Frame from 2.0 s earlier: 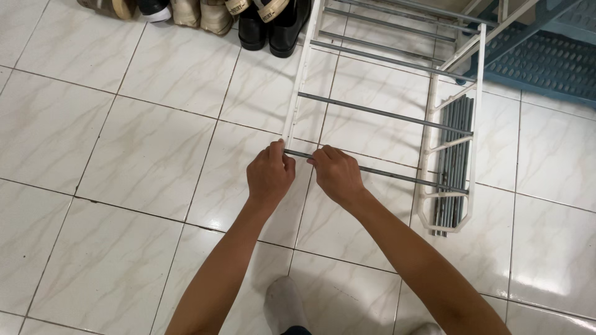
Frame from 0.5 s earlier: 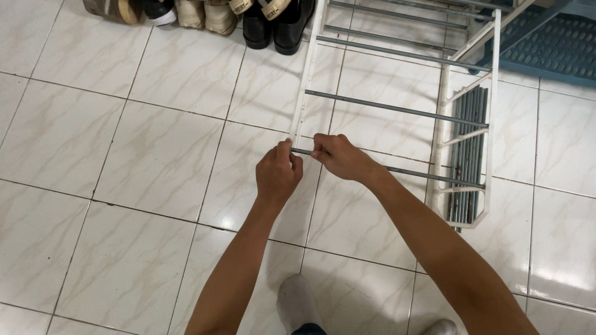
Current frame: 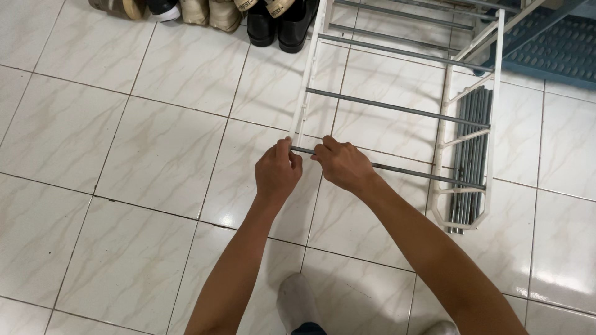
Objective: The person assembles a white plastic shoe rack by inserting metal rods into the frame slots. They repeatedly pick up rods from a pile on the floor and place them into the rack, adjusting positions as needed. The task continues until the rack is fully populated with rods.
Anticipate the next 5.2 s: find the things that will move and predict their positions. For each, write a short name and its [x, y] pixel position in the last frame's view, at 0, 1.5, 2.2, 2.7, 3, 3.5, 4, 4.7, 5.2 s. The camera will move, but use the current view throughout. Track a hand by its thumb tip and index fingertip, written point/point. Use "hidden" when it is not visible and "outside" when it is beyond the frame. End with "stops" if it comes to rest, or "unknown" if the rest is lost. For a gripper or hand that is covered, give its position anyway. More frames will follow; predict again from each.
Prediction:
gray metal rod: [388, 167] [377, 169] [371, 165] [371, 172] [375, 171] [379, 175] [378, 171] [376, 182] [381, 170]
left hand: [289, 152]/[288, 141] [428, 187]/[448, 171] [450, 191]/[440, 184] [460, 194]/[439, 190] [445, 197]/[435, 182] [448, 193]/[428, 190] [438, 189]/[427, 182] [438, 194]/[416, 197] [434, 185]/[420, 185]
right hand: [314, 157]/[325, 157] [477, 195]/[505, 146] [461, 197]/[461, 193] [459, 196]/[459, 194] [462, 193]/[461, 193] [462, 194]/[461, 192] [458, 202]/[463, 195] [458, 202]/[458, 194] [462, 202]/[464, 195]

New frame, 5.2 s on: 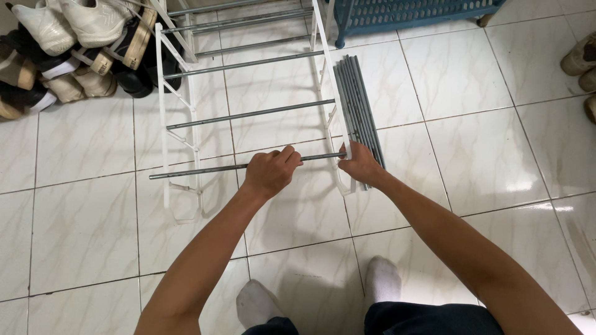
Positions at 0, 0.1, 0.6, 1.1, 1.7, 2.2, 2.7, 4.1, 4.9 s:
white plastic shoe rack frame: [251, 107] [252, 108] [249, 110] [252, 109] [253, 112] [251, 114] [251, 114] [251, 114] [251, 138]
gray metal rod: [248, 166] [249, 167] [249, 179] [250, 169] [233, 167] [319, 120] [333, 99] [366, 119] hidden
gray metal rod: [250, 114] [250, 114] [250, 114] [250, 114] [250, 114] [250, 114] [250, 114] [250, 114] [250, 139]
left hand: [300, 160]/[287, 165] [300, 161]/[288, 165] [302, 163]/[291, 176] [294, 163]/[281, 165] [274, 157]/[260, 162] [321, 90]/[322, 98] [327, 70]/[329, 76] [348, 135]/[341, 103] [296, 134]/[291, 132]
right hand: [343, 164]/[344, 157] [342, 163]/[344, 157] [341, 165]/[342, 158] [344, 162]/[344, 158] [339, 161]/[347, 144] [335, 118]/[329, 122] [348, 135]/[347, 132] [354, 144]/[360, 137] [331, 146]/[340, 115]

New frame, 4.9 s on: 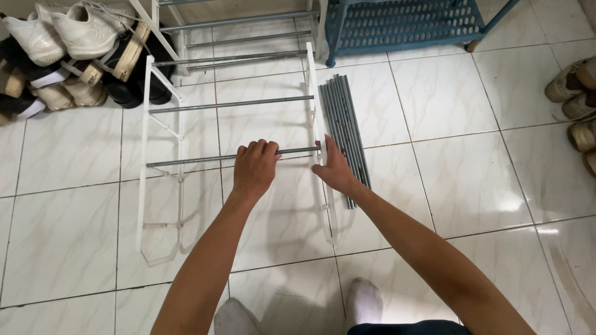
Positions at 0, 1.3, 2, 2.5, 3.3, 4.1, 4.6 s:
white plastic shoe rack frame: [234, 156] [238, 167] [238, 167] [236, 168] [236, 170] [242, 171] [241, 168]
gray metal rod: [233, 157] [236, 169] [236, 168] [235, 170] [236, 171] [242, 173] [240, 169]
left hand: [279, 155]/[274, 152] [289, 164]/[274, 165] [287, 162]/[274, 169] [284, 162]/[273, 174] [295, 163]/[287, 166] [300, 169]/[286, 167] [298, 164]/[284, 173]
right hand: [315, 167]/[324, 136] [326, 164]/[329, 152] [325, 160]/[330, 155] [324, 162]/[330, 154] [327, 160]/[333, 152] [330, 162]/[338, 154] [332, 164]/[339, 155]

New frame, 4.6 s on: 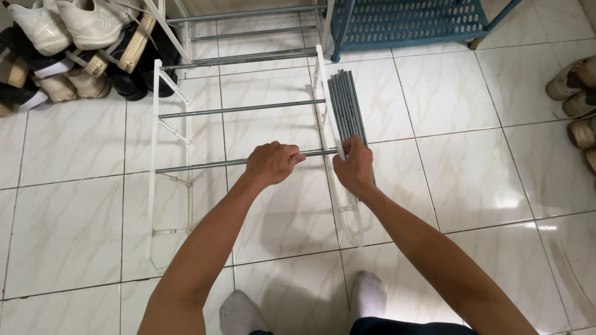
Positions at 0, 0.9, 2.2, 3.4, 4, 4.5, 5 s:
white plastic shoe rack frame: [247, 160] [243, 158] [237, 151] [249, 152] [251, 152] [250, 154] [244, 153]
gray metal rod: [247, 161] [243, 162] [234, 160] [244, 160] [239, 163] [266, 142] [303, 75]
left hand: [304, 157]/[290, 166] [263, 155]/[258, 148] [143, 179]/[136, 173] [145, 179]/[139, 177] [142, 179]/[136, 174] [144, 182]/[130, 167] [257, 165]/[252, 164]
right hand: [338, 157]/[345, 148] [287, 171]/[277, 139] [159, 175]/[167, 172] [181, 169]/[187, 168] [182, 174]/[190, 170] [214, 159]/[217, 159] [274, 146]/[257, 148]

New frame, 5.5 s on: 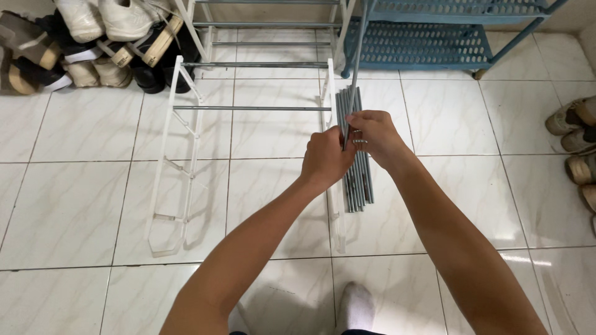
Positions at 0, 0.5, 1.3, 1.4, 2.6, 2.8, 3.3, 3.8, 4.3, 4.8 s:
white plastic shoe rack frame: [250, 154] [248, 155] [247, 159] [247, 159] [246, 193] [241, 196] [243, 199] stops
gray metal rod: [357, 65] [357, 141] [356, 148] [356, 148] hidden hidden hidden hidden hidden hidden
gray metal rod: [252, 109] [252, 109] [252, 109] [252, 109] [248, 155] [242, 159] [243, 161] stops
left hand: [352, 140]/[342, 149] [340, 172]/[335, 140] [340, 171]/[332, 138] [340, 171]/[332, 139] [283, 166]/[282, 147] [281, 169]/[276, 157] [288, 162]/[275, 160] [288, 157]/[273, 159] [289, 159]/[277, 159] [289, 156]/[279, 163]
right hand: [350, 118]/[345, 123] [359, 156]/[363, 155] [348, 169]/[348, 170] [348, 170]/[348, 171] [330, 173]/[338, 146] [324, 174]/[333, 149] [332, 169]/[327, 162] [332, 169]/[329, 163] [331, 161]/[336, 144] [335, 162]/[337, 143]

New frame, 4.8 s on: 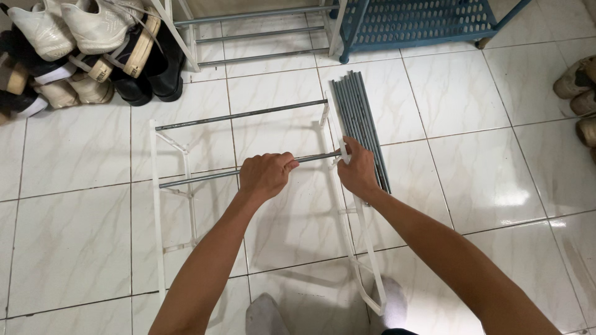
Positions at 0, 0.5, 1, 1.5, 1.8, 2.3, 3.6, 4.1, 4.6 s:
white plastic shoe rack frame: [255, 207] [258, 210] [256, 207] [258, 207] [258, 207] [257, 204] [264, 205] [264, 202] [268, 205]
gray metal rod: [250, 170] [253, 173] [251, 172] [253, 171] [253, 169] [254, 166] [258, 169] stops

